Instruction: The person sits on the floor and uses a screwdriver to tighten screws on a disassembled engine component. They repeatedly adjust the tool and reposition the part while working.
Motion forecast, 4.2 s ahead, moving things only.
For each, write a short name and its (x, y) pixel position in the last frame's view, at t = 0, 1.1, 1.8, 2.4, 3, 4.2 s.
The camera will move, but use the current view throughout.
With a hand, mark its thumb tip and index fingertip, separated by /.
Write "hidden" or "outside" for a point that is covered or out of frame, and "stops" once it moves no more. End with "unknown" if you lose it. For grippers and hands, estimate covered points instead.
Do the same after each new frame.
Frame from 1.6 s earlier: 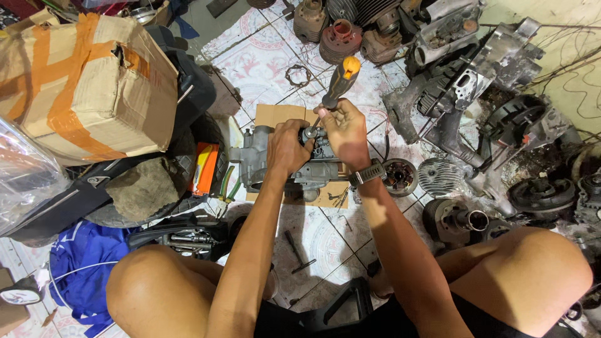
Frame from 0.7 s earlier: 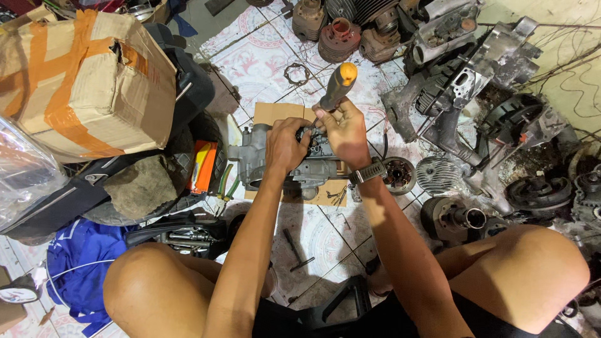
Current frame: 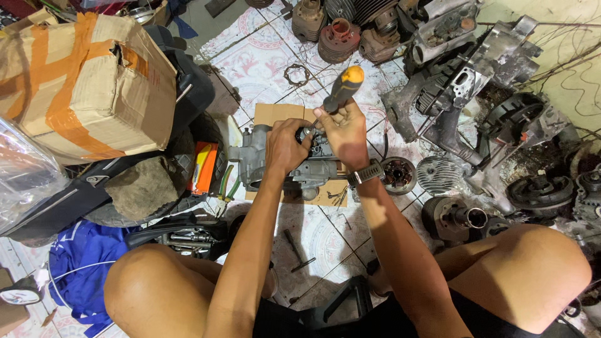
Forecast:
black and orange screwdriver: (337, 96) (336, 91) (338, 93) (333, 91) (335, 94) (360, 83)
right hand: (317, 109)/(325, 104) (317, 108)/(323, 101) (319, 108)/(325, 101) (319, 109)/(320, 104) (317, 108)/(324, 104) (344, 99)/(345, 92)

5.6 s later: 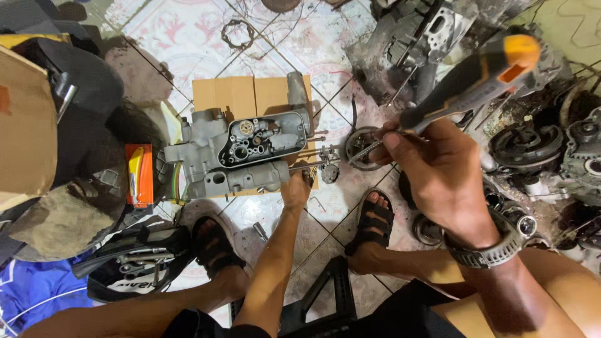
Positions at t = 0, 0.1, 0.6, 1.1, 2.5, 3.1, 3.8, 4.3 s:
black and orange screwdriver: (443, 101) (442, 101) (465, 110) (459, 109) (314, 87) (294, 106) (316, 119) (317, 138)
left hand: (306, 177)/(303, 177) (307, 175)/(305, 177) (294, 193)/(294, 188) (312, 185)/(304, 185) (103, 174)/(116, 162) (230, 143)/(234, 130) (238, 146)/(236, 125) (237, 143)/(239, 129)
right hand: (389, 140)/(388, 133) (390, 139)/(390, 130) (402, 142)/(400, 133) (398, 141)/(395, 131) (289, 119)/(287, 107) (266, 121)/(265, 112) (280, 129)/(292, 120) (282, 136)/(292, 130)

